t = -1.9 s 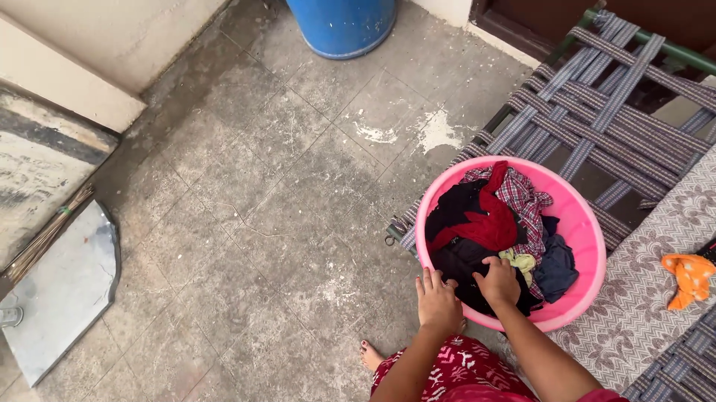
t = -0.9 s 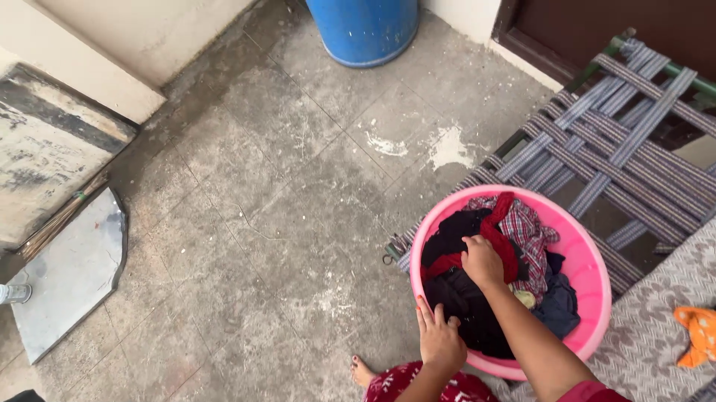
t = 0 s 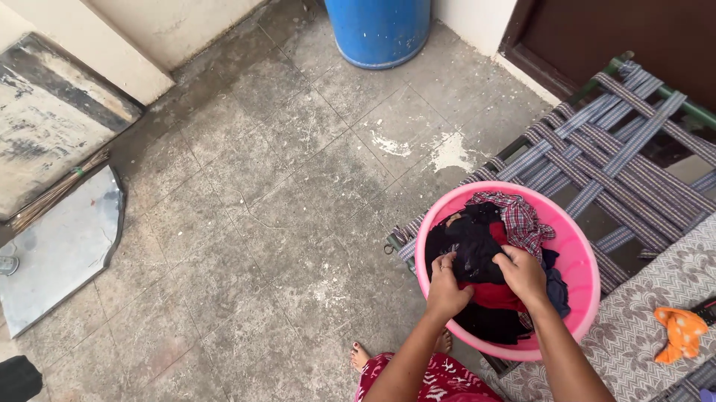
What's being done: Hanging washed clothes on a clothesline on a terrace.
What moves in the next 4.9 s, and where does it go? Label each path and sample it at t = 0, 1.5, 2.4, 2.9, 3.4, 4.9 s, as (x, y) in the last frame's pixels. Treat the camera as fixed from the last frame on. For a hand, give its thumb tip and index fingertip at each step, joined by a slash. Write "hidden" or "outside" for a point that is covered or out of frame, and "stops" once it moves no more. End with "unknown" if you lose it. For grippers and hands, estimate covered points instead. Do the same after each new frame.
black shirt with white dots: (470, 246) (521, 267) (506, 251) (508, 257) (578, 236) (522, 247)
black garment with blue trim: (490, 322) (599, 300) (564, 273) (564, 273) (564, 273) (594, 315)
pale yellow cloth: (515, 281) (515, 281) (488, 245) (485, 234) (481, 247) (518, 316)
maroon plaid shirt: (519, 221) (519, 221) (541, 212) (557, 246) stops
left hand: (473, 288)/(454, 254) (527, 301)/(537, 292) (484, 268)/(481, 263) (493, 269)/(486, 252) (504, 283)/(493, 259) (580, 333)/(581, 308)
right hand: (497, 254)/(496, 253) (653, 273)/(657, 272) (498, 227)/(520, 211) (503, 264)/(513, 263) (577, 239)/(588, 222) (607, 315)/(606, 303)

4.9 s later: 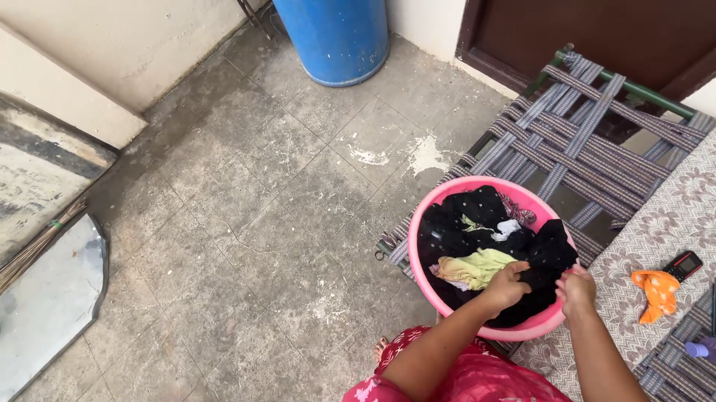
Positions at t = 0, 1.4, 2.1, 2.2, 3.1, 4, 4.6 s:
black shirt with white dots: (470, 218) (415, 209) outside outside outside outside outside
black garment with blue trim: (543, 268) (488, 327) hidden hidden hidden hidden hidden
left hand: (529, 283)/(529, 262) (392, 200)/(389, 173) (163, 372)/(137, 369) (198, 365)/(179, 357) outside outside outside
right hand: (556, 267)/(555, 258) (454, 238)/(456, 199) (244, 375)/(200, 304) outside/(155, 341) outside outside outside

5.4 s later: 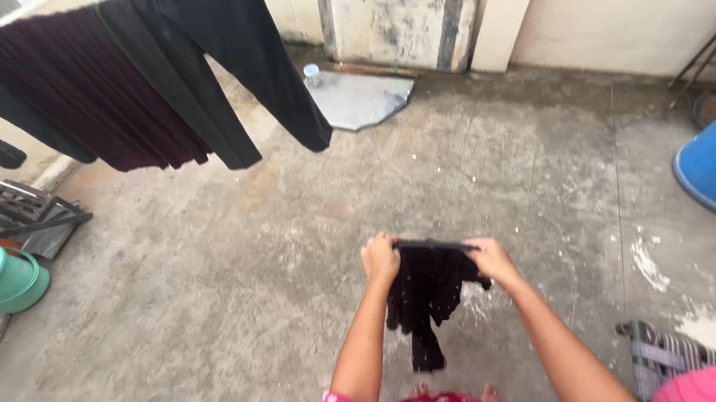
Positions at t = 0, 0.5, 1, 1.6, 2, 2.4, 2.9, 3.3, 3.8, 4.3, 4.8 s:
black shirt with white dots: (430, 288) (436, 298) (446, 293) (441, 271) (418, 268) (431, 286) (451, 278) (428, 295) (428, 278) (435, 292) (441, 295)
left hand: (394, 257)/(400, 248) (449, 258)/(445, 266) (428, 260)/(427, 249) (399, 231)/(409, 215) (389, 226)/(388, 223) (411, 237)/(413, 227) (412, 220)/(413, 212) (400, 253)/(402, 253) (409, 217)/(404, 212) (427, 255)/(434, 244) (410, 284)/(412, 263)
right hand: (464, 262)/(457, 258) (458, 259)/(449, 224) (458, 240)/(460, 238) (521, 217)/(531, 213) (459, 236)/(454, 230) (446, 244)/(444, 241) (500, 237)/(486, 221) (462, 273)/(458, 268) (437, 247)/(437, 242) (455, 247)/(454, 241) (476, 272)/(475, 274)

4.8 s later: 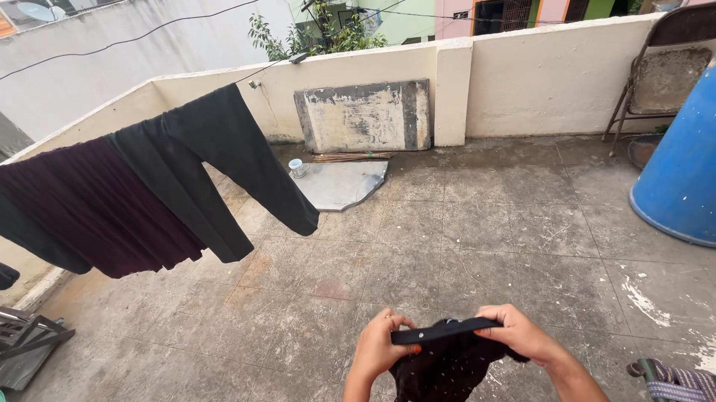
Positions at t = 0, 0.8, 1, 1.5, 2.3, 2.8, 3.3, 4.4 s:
black shirt with white dots: (445, 357) (460, 349) (468, 324) (443, 332) (457, 367) (443, 312) (417, 301) (397, 222)
left hand: (414, 348)/(412, 327) (400, 314)/(414, 305) (411, 303)/(420, 281) (390, 291)/(392, 273) (472, 321)/(466, 292) (442, 251)/(436, 248) (369, 228)/(365, 229) (401, 188)/(392, 173)
right hand: (474, 329)/(474, 331) (494, 310)/(488, 302) (530, 316)/(517, 311) (481, 278)/(479, 278) (460, 305)/(463, 299) (452, 378)/(454, 329) (462, 286)/(458, 287) (396, 186)/(391, 186)

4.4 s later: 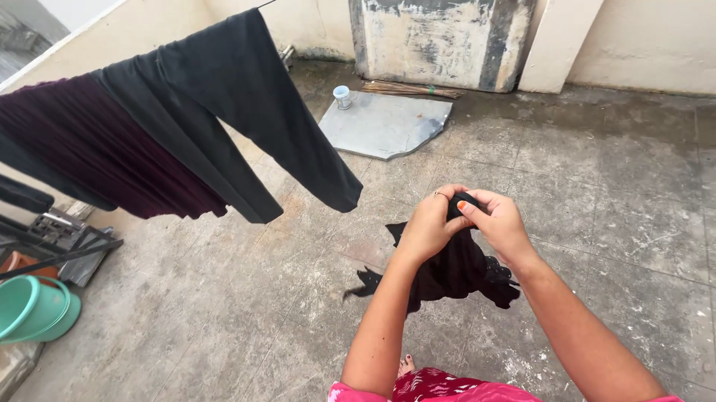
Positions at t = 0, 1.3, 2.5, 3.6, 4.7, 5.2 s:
black shirt with white dots: (453, 266) (389, 241) (390, 129) (365, 20) (412, 30) (393, 28)
left hand: (473, 220)/(462, 190) (393, 200)/(389, 179) (341, 92)/(324, 82) outside (308, 63)/(305, 65) (314, 40)/(307, 35)
right hand: (463, 205)/(455, 201) (414, 243)/(409, 204) (460, 77)/(463, 62) outside outside outside

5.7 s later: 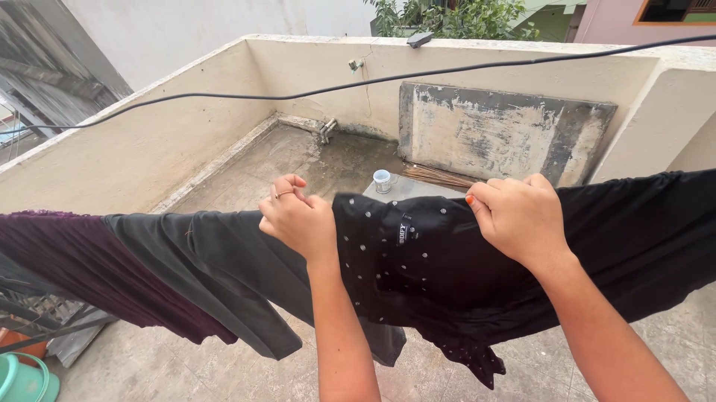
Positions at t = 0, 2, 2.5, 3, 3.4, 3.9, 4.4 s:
black shirt with white dots: (492, 268) (674, 269) (651, 287) (588, 246) (554, 239) (553, 250) outside
left hand: (310, 196)/(309, 185) (421, 208)/(408, 213) (397, 240)/(390, 223) (351, 223)/(341, 225) (303, 184)/(302, 190) (331, 268)/(330, 269) (584, 262)/(578, 266)

